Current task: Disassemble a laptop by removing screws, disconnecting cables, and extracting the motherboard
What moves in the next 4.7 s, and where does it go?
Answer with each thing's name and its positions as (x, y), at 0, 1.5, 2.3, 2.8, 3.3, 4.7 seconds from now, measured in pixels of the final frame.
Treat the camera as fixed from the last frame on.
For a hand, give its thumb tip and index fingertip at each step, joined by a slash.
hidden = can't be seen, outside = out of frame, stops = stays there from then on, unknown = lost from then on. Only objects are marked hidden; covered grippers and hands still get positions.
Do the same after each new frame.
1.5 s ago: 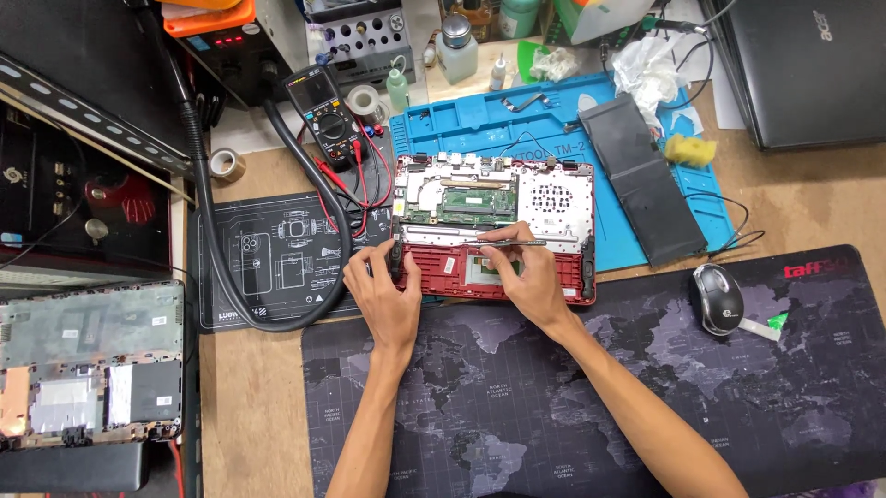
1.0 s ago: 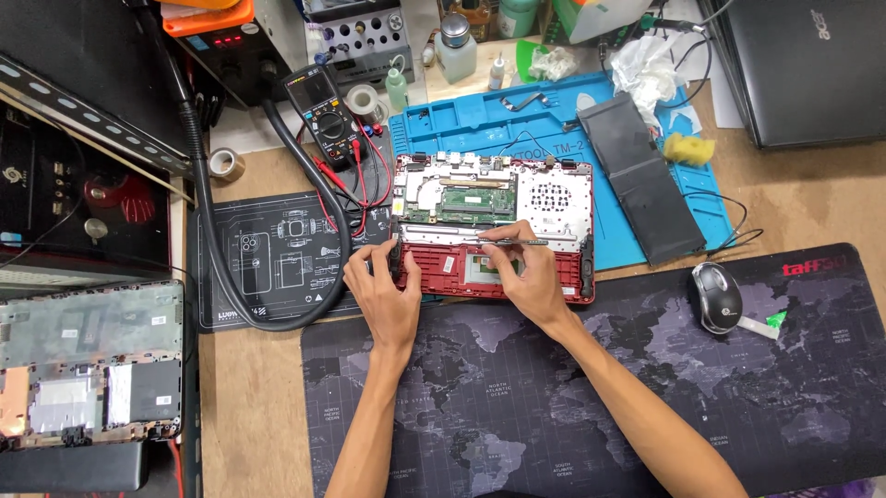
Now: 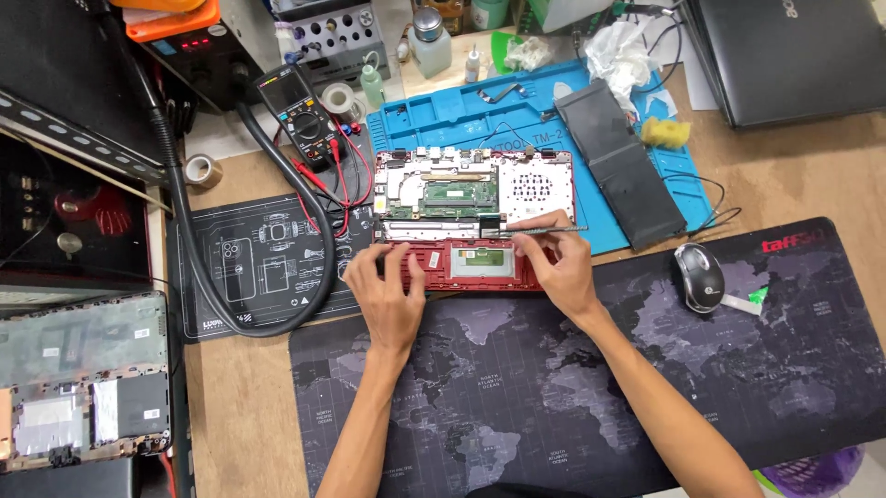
metal tweezers: (545, 230) (539, 252) (545, 250) (549, 249) (554, 246) (620, 250)
left hand: (409, 258)/(406, 251) (471, 253)/(469, 242) (472, 254)/(470, 240) (471, 255)/(470, 240) (470, 254)/(470, 239) (511, 249)/(518, 242)
right hand: (516, 237)/(516, 229) (513, 249)/(515, 248) (515, 246)/(518, 246) (515, 243)/(518, 243) (521, 242)/(525, 243) (585, 250)/(590, 242)

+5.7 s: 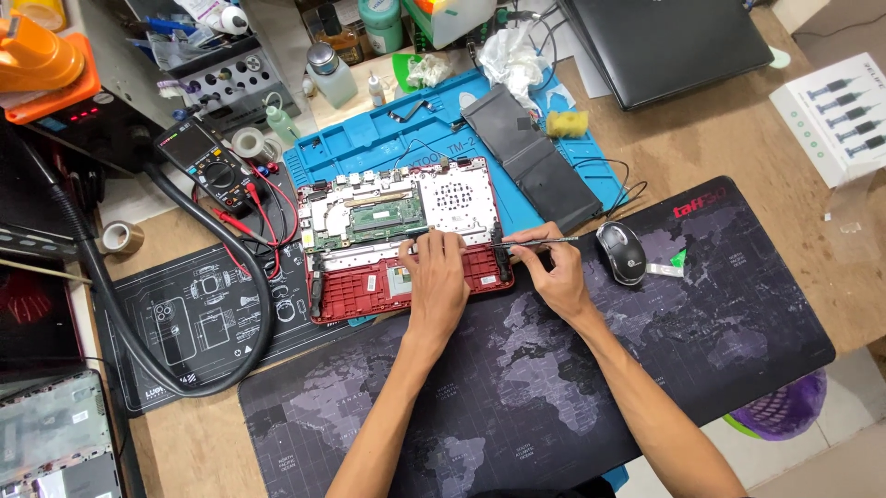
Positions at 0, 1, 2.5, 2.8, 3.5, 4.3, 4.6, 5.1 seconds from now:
metal tweezers: (543, 242) (516, 235) (378, 280) (295, 267) (122, 220) (451, 216) (496, 211) (505, 205)
black wired speaker pair: (316, 292) (320, 287) (356, 285) (260, 275) (149, 229) (157, 230) stops
left hand: (454, 259)/(461, 254) (390, 270)/(391, 248) (343, 282)/(325, 264) (252, 315)/(250, 306) (202, 348)/(197, 349) (274, 312)/(263, 302) (312, 272)/(292, 256) (328, 301)/(310, 275)
right hand: (513, 246)/(513, 242) (492, 263)/(522, 269) (358, 303)/(358, 280) (272, 280)/(277, 276) (161, 245)/(161, 237) (442, 220)/(439, 242) (492, 227)/(490, 254) (502, 220)/(505, 250)

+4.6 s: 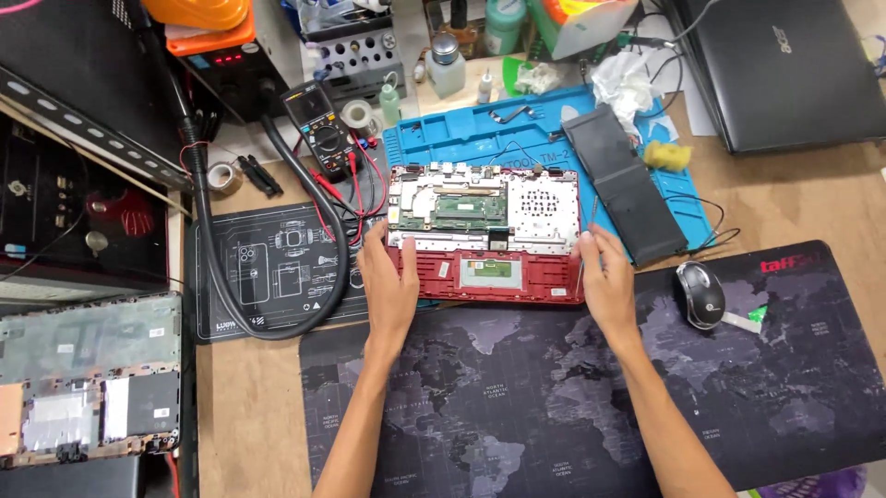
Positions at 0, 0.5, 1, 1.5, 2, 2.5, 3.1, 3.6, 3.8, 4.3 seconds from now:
red laptop chassis: (483, 235) (494, 244) (498, 262) stops
green motherboard: (450, 202) (450, 202) (450, 202) (450, 202) (450, 202) (461, 233) (460, 232) (466, 232) (469, 232) (473, 218)
metal tweezers: (591, 221) (596, 218) (597, 227) (590, 205) (532, 206) (532, 212) (533, 210) (536, 207) (542, 205) (550, 202)
left hand: (406, 242)/(388, 224) (411, 272)/(399, 245) (402, 290)/(401, 271) (390, 245)/(393, 231) (389, 258)/(392, 241) (397, 260)/(398, 241) (397, 258)/(393, 234) (407, 264)/(392, 240) (412, 264)/(391, 234) (409, 245)/(392, 219)
right hand: (585, 236)/(574, 262) (591, 232)/(585, 262) (589, 245)/(583, 266) (567, 208)/(569, 205) (524, 207)/(522, 220) (524, 216)/(515, 218) (521, 215)/(515, 224) (524, 215)/(523, 218) (525, 212)/(525, 215) (526, 208)/(526, 203)

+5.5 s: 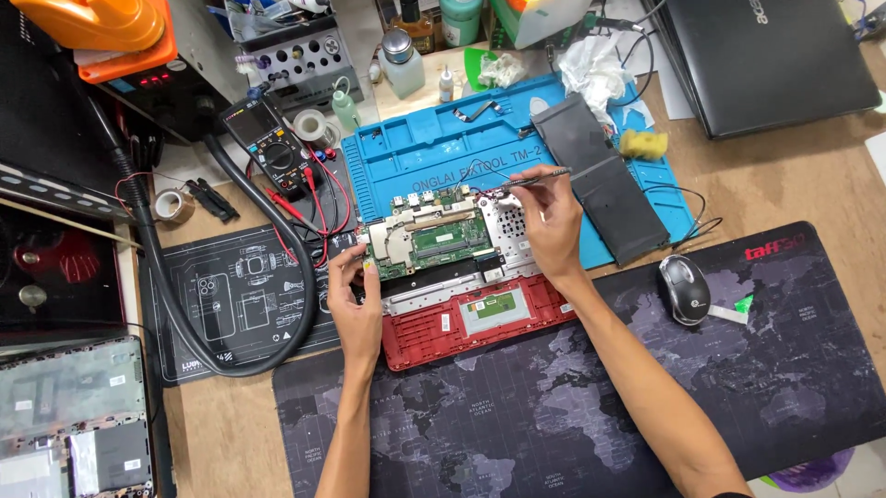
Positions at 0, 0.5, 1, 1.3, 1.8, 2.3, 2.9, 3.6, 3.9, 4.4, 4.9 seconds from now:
green motherboard: (428, 235) (427, 236) (428, 234) (427, 237) (418, 243) (415, 245) (413, 244) (410, 242) (409, 243) (414, 241) (401, 245)
metal tweezers: (533, 180) (528, 183) (523, 190) (528, 198) (535, 188) (532, 210) (396, 156) (322, 69) hidden hidden hidden
left hand: (370, 266)/(361, 245) (371, 264)/(364, 245) (372, 266)/(363, 245) (371, 267)/(363, 246) (362, 270)/(349, 256) (359, 270)/(350, 256) (360, 268)/(352, 255) (352, 264)/(351, 253) (352, 265)/(350, 252) (356, 268)/(342, 252) (333, 268)/(312, 253)
right hand: (515, 187)/(524, 176) (516, 191)/(521, 184) (513, 193)/(513, 190) (516, 191)/(514, 193) (541, 187)/(565, 150) (532, 178)/(537, 180) (405, 141)/(400, 136) (312, 65)/(312, 58) (334, 54)/(308, 7) (444, 184)/(437, 174) (461, 205)/(450, 198)

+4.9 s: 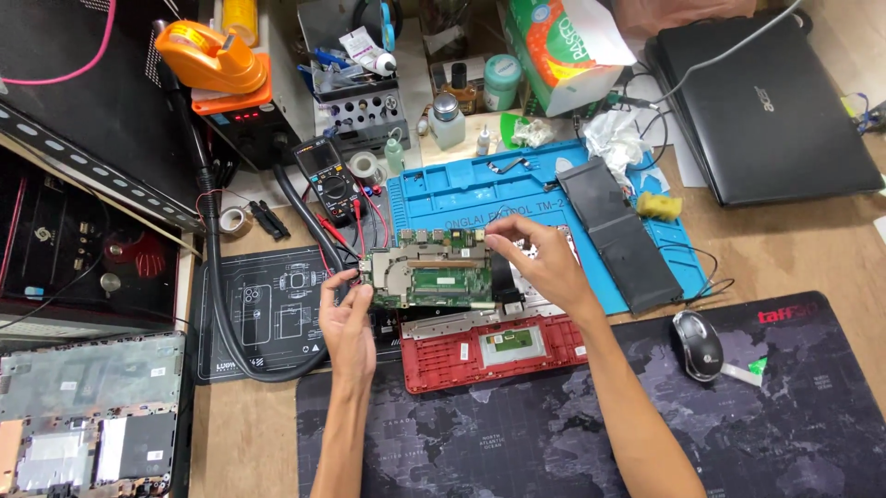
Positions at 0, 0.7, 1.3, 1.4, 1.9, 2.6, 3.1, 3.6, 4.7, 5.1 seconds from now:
green motherboard: (431, 273) (386, 243) (368, 257) (368, 257) (362, 262) (361, 263) (359, 263) (360, 263) (366, 262) (367, 259)
short connector cable: (501, 235) (470, 245) (454, 256) stops
left hand: (366, 289)/(349, 274) (380, 251)/(376, 226) (375, 255)/(394, 200) (376, 255)/(396, 201) (366, 254)/(391, 205) (370, 256)/(391, 213) (366, 249)/(387, 203) (368, 250)/(391, 211) (371, 242)/(399, 210) (371, 235)/(399, 203)
right hand: (488, 240)/(480, 233) (467, 245)/(460, 247) (447, 256)/(444, 269) (447, 256)/(445, 270) (448, 257)/(446, 271) (445, 260)/(444, 253) (444, 265)/(443, 258) (441, 270)/(442, 261) (446, 269)/(448, 264) (449, 270)/(449, 263)

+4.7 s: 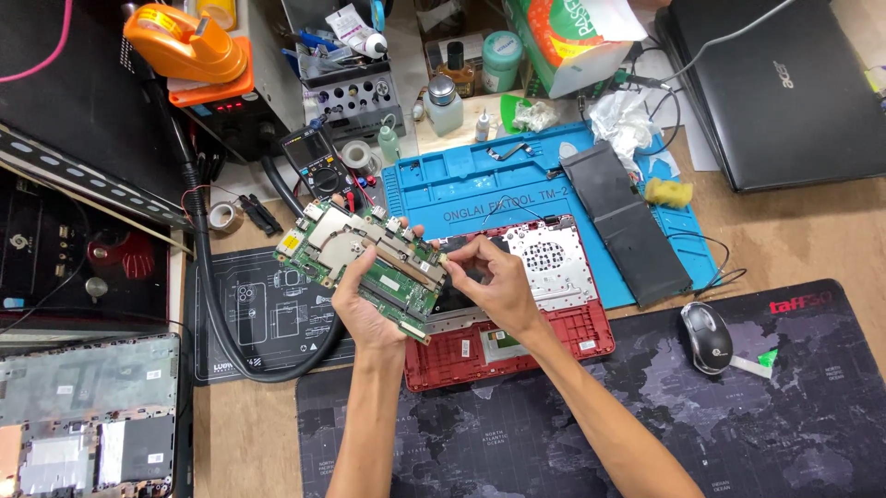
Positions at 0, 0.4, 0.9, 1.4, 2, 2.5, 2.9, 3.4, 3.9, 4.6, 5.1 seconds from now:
red laptop chassis: (501, 304) (501, 304) (501, 304) (501, 304) (501, 304) (501, 304) (501, 304) (501, 304) (497, 307) (567, 344) (800, 286)
green motherboard: (363, 266) (363, 265) (365, 267) (357, 265) (362, 326) (363, 345) (361, 347) (362, 357) (357, 348) (385, 330) (462, 302)
short connector cable: (451, 256) (452, 255) (453, 257) (457, 262) (542, 169) (534, 155) (523, 151) stops
left hand: (366, 246)/(396, 209) (366, 240)/(396, 202) (374, 251)/(400, 215) (349, 247)/(370, 203) (345, 309)/(354, 322) (347, 323)/(354, 341) (352, 334)/(368, 290) (337, 342)/(354, 307) (341, 347)/(360, 319) (368, 320)/(373, 282) (454, 294)/(467, 291)
right hand: (447, 267)/(449, 261) (450, 269)/(451, 261) (448, 271)/(454, 265) (453, 271)/(454, 264) (546, 167)/(550, 161) (547, 183)/(554, 168) (578, 299)/(575, 279) (580, 312)/(587, 290) (593, 305)/(601, 286) (675, 365)/(653, 343) (858, 373)/(847, 360)

